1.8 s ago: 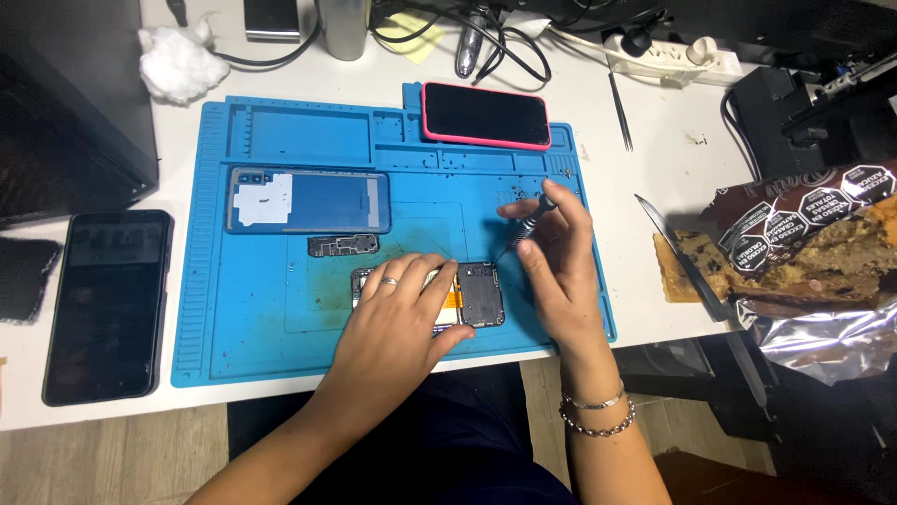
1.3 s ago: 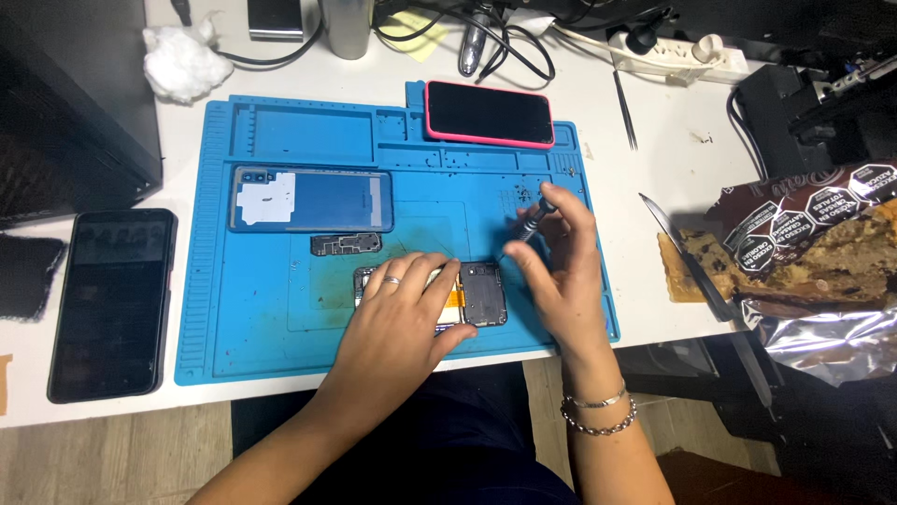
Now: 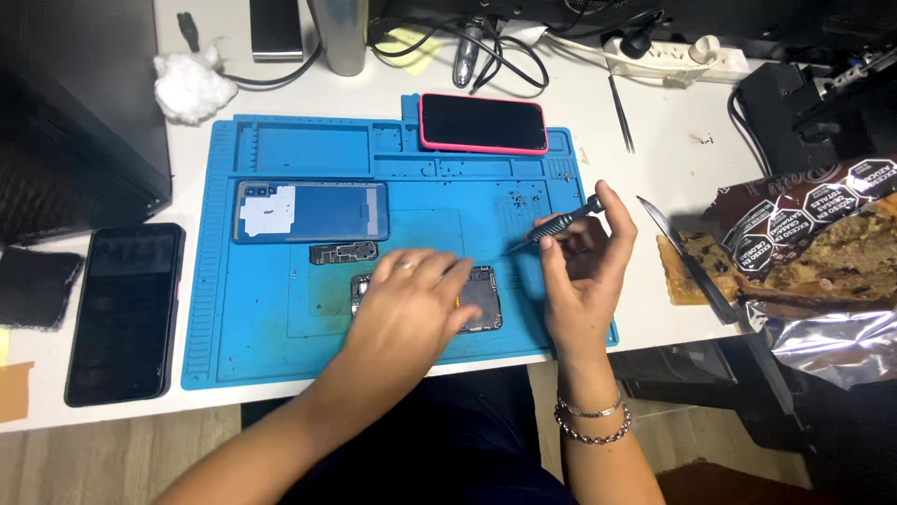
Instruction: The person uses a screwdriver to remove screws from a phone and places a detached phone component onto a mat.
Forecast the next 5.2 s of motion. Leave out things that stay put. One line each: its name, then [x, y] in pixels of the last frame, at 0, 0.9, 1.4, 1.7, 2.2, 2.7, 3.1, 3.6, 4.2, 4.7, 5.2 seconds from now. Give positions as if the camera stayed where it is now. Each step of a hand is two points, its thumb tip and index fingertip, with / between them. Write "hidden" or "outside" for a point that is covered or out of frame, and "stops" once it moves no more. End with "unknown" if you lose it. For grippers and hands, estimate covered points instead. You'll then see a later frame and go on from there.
dark precision screwdriver: [556, 224] [587, 228] [601, 226] [602, 227] [546, 237] [508, 271] [498, 279] stops
left hand: [471, 310]/[467, 266] [481, 262]/[493, 263] [455, 230]/[456, 232] [453, 224]/[455, 224] [451, 321]/[447, 278] [452, 331]/[454, 286] [453, 333]/[454, 287] stops
right hand: [549, 238]/[605, 187] [574, 242]/[641, 199] [590, 241]/[666, 204] [590, 241]/[665, 203] [533, 254]/[577, 203] [501, 287]/[532, 238] [506, 293]/[514, 250] [480, 302]/[509, 251] [491, 304]/[510, 246] [496, 297]/[507, 250] [496, 297]/[515, 248]

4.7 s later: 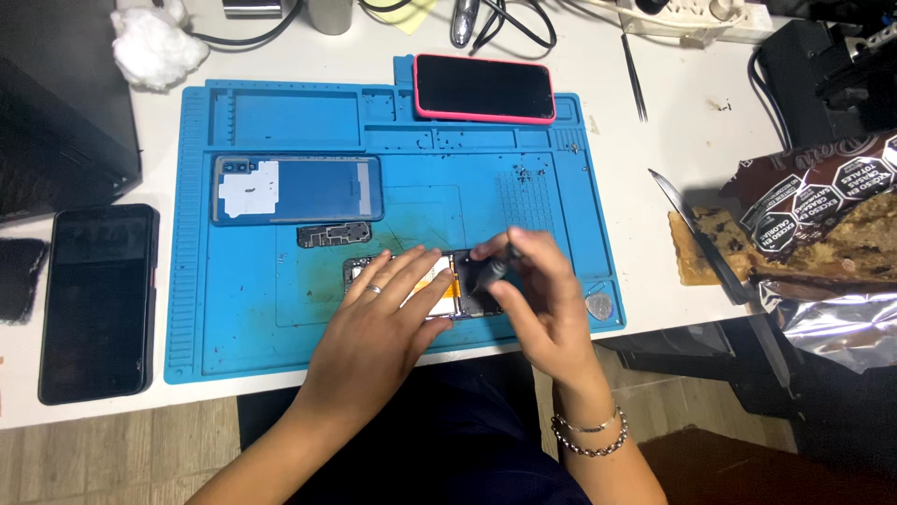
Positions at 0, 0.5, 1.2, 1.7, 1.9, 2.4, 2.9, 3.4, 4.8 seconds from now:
dark precision screwdriver: [495, 268] [500, 265] [550, 250] [572, 248] [577, 248] [583, 248] [561, 231] [551, 232] [537, 241]
left hand: [451, 323]/[451, 274] [452, 326]/[451, 273] [459, 323]/[454, 274] [447, 294]/[466, 297] [470, 293]/[467, 291] [459, 217]/[456, 220] [448, 304]/[445, 264] [440, 325]/[446, 280] [441, 327]/[443, 285]
right hand: [496, 285]/[510, 235] [497, 284]/[519, 232] [541, 263]/[593, 210] [564, 258]/[618, 208] [569, 258]/[621, 209] [573, 258]/[625, 210] [549, 247]/[589, 193] [538, 245]/[582, 193] [545, 254]/[556, 208]

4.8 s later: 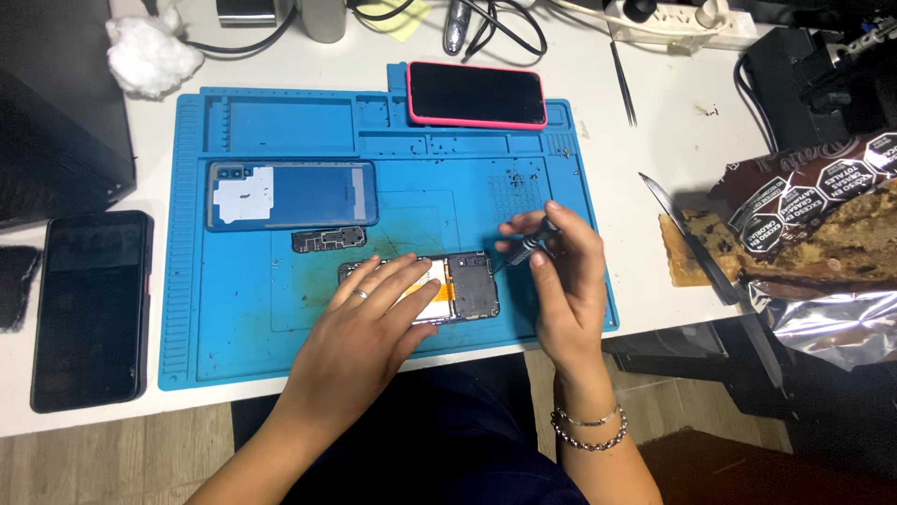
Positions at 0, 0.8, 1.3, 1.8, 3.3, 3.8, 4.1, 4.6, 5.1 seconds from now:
dark precision screwdriver: [530, 244] [532, 249] [536, 249] [540, 248] [583, 241] [617, 248] [625, 252] [622, 251] [573, 245]
left hand: [436, 330]/[438, 288] [434, 331]/[437, 287] [434, 332]/[438, 286] [433, 331]/[437, 287] [472, 286]/[474, 272] [497, 258]/[503, 255] [493, 266]/[503, 261] [449, 202]/[444, 211] [441, 284]/[443, 262]
right hand: [537, 256]/[547, 211] [541, 260]/[554, 216] [550, 260]/[561, 217] [544, 262]/[565, 217] [576, 246]/[644, 204] [609, 252]/[679, 222] [618, 255]/[697, 230] [615, 255]/[692, 230] [563, 251]/[629, 206]

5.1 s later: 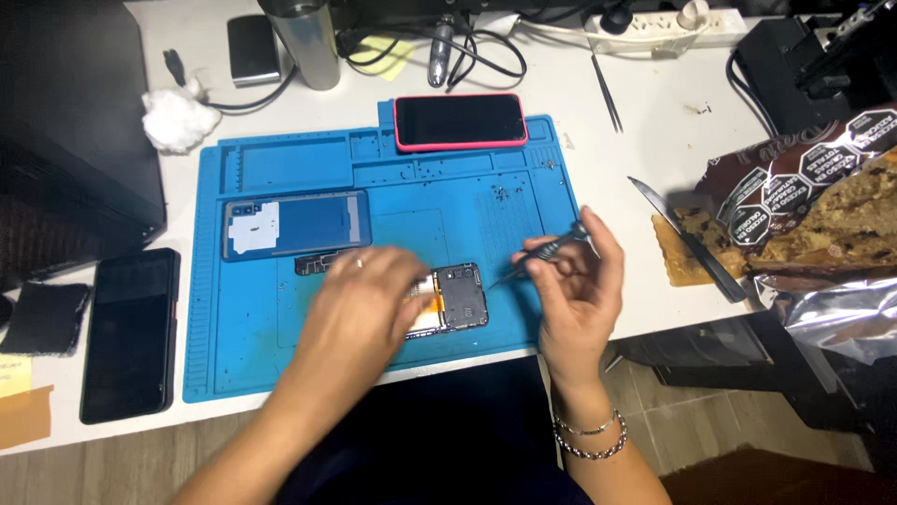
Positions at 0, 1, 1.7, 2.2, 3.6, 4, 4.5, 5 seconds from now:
dark precision screwdriver: [542, 252] [476, 289] [467, 290] [454, 290] [464, 291] [463, 292] [497, 278] [509, 276]
left hand: [423, 298]/[426, 277] [428, 337]/[424, 287] [427, 337]/[421, 287] [426, 338]/[420, 288] [425, 338]/[419, 288] [425, 338]/[419, 288] [424, 342]/[422, 289] [428, 318]/[434, 333]
right hand: [534, 259]/[591, 211] [466, 305]/[497, 256] [462, 308]/[482, 262] [466, 314]/[470, 259] [464, 306]/[485, 257] [461, 314]/[487, 257] [488, 287]/[535, 238] [499, 285]/[547, 234]

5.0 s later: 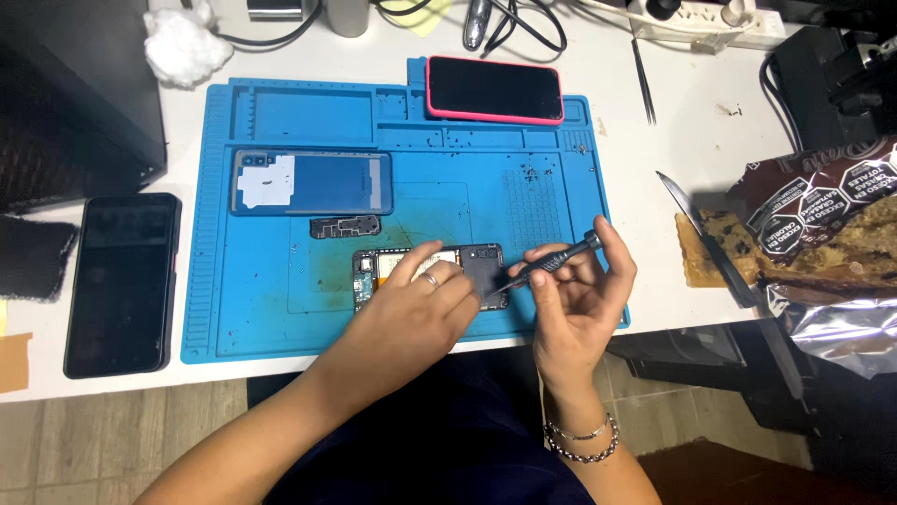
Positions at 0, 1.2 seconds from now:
right hand: [538, 270]/[598, 223] [550, 273]/[618, 224]

